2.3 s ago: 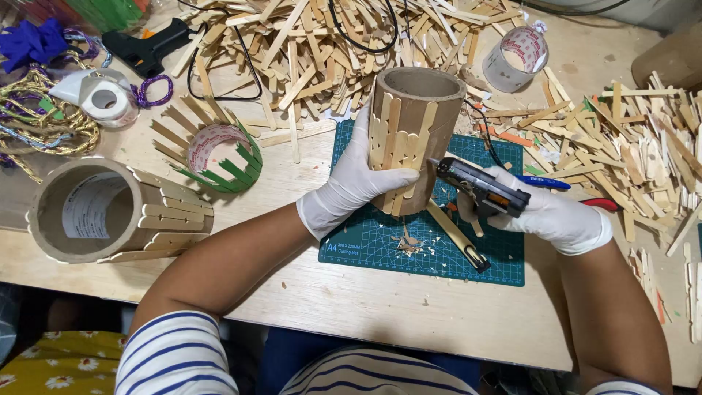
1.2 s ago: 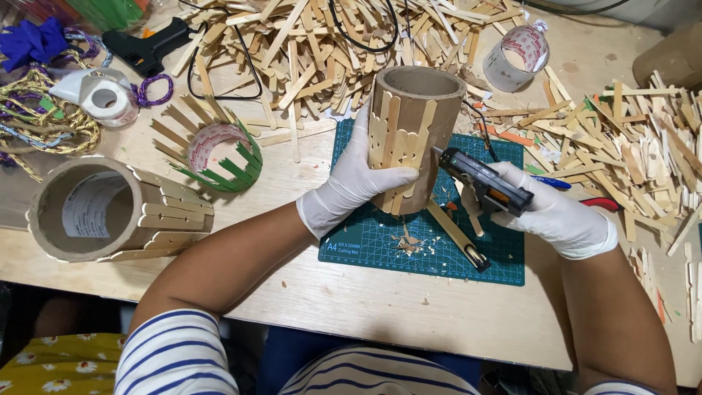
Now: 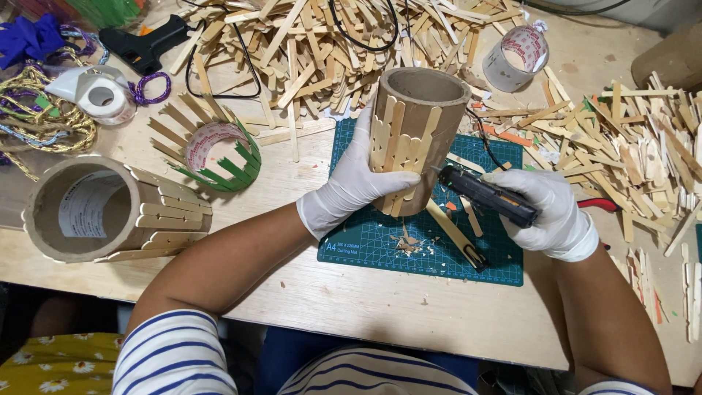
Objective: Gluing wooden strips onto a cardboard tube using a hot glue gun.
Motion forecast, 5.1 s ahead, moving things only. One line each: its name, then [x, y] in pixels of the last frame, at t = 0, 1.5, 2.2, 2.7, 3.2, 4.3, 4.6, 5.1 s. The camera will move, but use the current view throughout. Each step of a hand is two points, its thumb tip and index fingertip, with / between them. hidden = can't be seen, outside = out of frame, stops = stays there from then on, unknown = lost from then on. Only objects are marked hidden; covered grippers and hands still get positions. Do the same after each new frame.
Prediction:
right hand: [505, 208]/[490, 179] [495, 206]/[481, 170] [490, 202]/[482, 167] stops

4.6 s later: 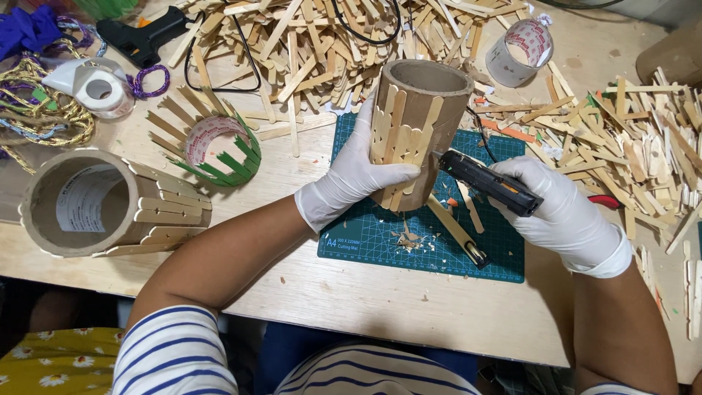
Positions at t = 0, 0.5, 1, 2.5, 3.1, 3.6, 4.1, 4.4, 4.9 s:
cardboard tube partly covered with wooden strips: [417, 135] [417, 135] [418, 135] [417, 135] [417, 134] [414, 134] [409, 136] [401, 136] [415, 139]
black hot glue gun: [490, 183] [489, 184] [488, 185] [489, 186] [489, 185] [485, 183] [549, 37] [527, 42] [526, 52]
left hand: [417, 171]/[385, 87] [418, 170]/[389, 88] [418, 170]/[388, 88] [417, 171]/[386, 87] [416, 170]/[387, 89] [417, 168]/[387, 87] [412, 152]/[404, 95] [397, 148]/[397, 104] [403, 157]/[404, 98]
right hand: [492, 198]/[490, 174] [492, 197]/[490, 178] [492, 197]/[491, 178] [492, 196]/[496, 183] [494, 198]/[499, 180] [501, 205]/[492, 180] [542, 67]/[551, 14] [528, 79]/[539, 38] [460, 181]/[454, 155]

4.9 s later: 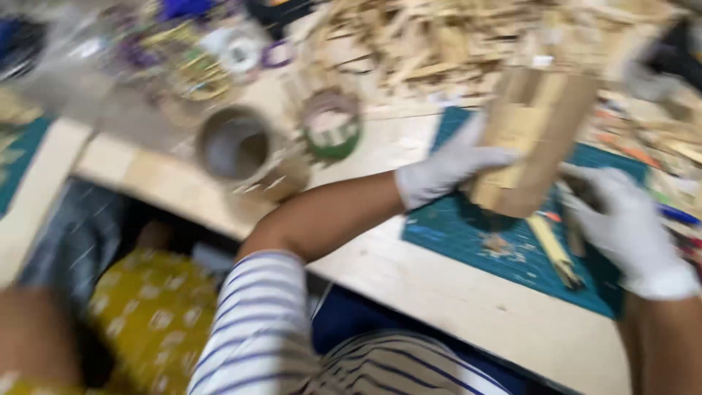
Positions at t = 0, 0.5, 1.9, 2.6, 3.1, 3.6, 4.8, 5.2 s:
cardboard tube partly covered with wooden strips: [531, 143] [530, 148] [546, 154] [539, 161] [548, 156] [553, 162] [552, 160] [545, 162]
notched wooden strip: [581, 176] [581, 182] [599, 156] [579, 172] [583, 171] [576, 179] [566, 176] [566, 181]
left hand: [516, 158]/[524, 99] [518, 166]/[520, 109] [538, 188]/[522, 103] [532, 195]/[514, 107] [541, 196]/[526, 104] [540, 198]/[530, 107] [536, 195]/[533, 100] [542, 207]/[532, 97]
right hand: [564, 197]/[562, 169] [581, 194]/[581, 176] [593, 158]/[622, 124] [585, 151]/[617, 130] [593, 147]/[622, 125] [541, 206]/[609, 160] [537, 202]/[611, 149] [532, 205]/[607, 146]

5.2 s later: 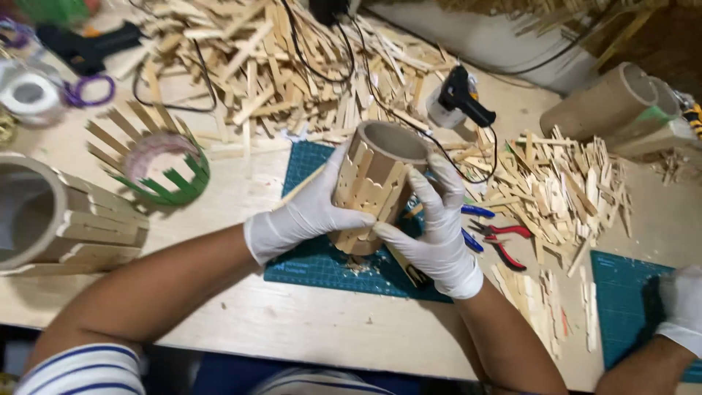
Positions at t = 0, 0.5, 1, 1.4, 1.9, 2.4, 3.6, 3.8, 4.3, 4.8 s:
left hand: [380, 226]/[358, 132] [378, 226]/[357, 134] [376, 220]/[358, 133] [378, 233]/[350, 126] [378, 234]/[350, 133] [384, 235]/[358, 133] [386, 249]/[353, 140] [387, 245]/[352, 136] [388, 249]/[352, 139] [387, 241]/[351, 131]
right hand: [375, 225]/[413, 169] [375, 225]/[411, 168] [374, 231]/[411, 168] [363, 230]/[399, 174] [391, 220]/[427, 154] [381, 186]/[392, 165] [389, 212]/[398, 169] [390, 200]/[399, 169] [399, 182]/[396, 174] [393, 184]/[399, 167]

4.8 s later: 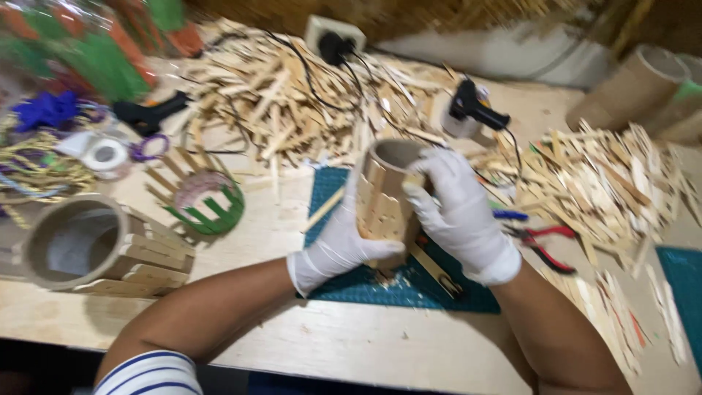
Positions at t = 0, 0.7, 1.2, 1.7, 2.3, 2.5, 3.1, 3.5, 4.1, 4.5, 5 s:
right hand: [403, 188]/[408, 172] [409, 204]/[406, 161] [407, 204]/[413, 167] [414, 180]/[410, 176] [403, 196]/[408, 170] [399, 197]/[408, 169] [400, 204]/[407, 174] [406, 198]/[410, 175] [407, 199]/[407, 166] [402, 205]/[409, 176] [407, 187]/[406, 180]

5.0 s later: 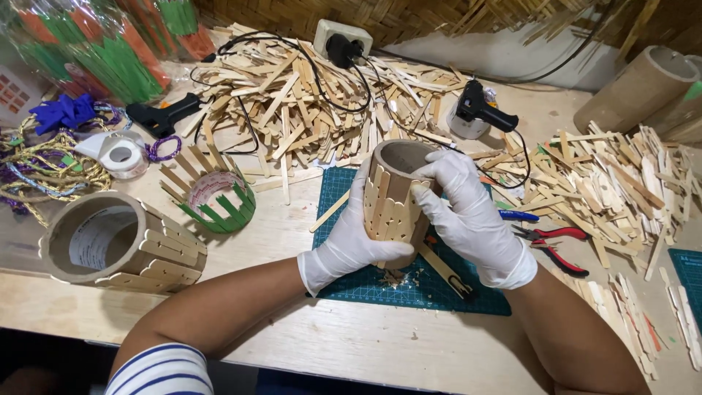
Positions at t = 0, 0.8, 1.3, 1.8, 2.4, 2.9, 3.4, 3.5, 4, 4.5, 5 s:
right hand: [413, 188]/[412, 181] [407, 204]/[416, 178] [423, 186]/[415, 175] [418, 187]/[414, 177] [411, 191]/[414, 178] [413, 190]/[413, 178] [403, 203]/[415, 179] [401, 202]/[415, 180] [406, 200]/[412, 175] [404, 215]/[415, 177] [412, 211]/[409, 176]

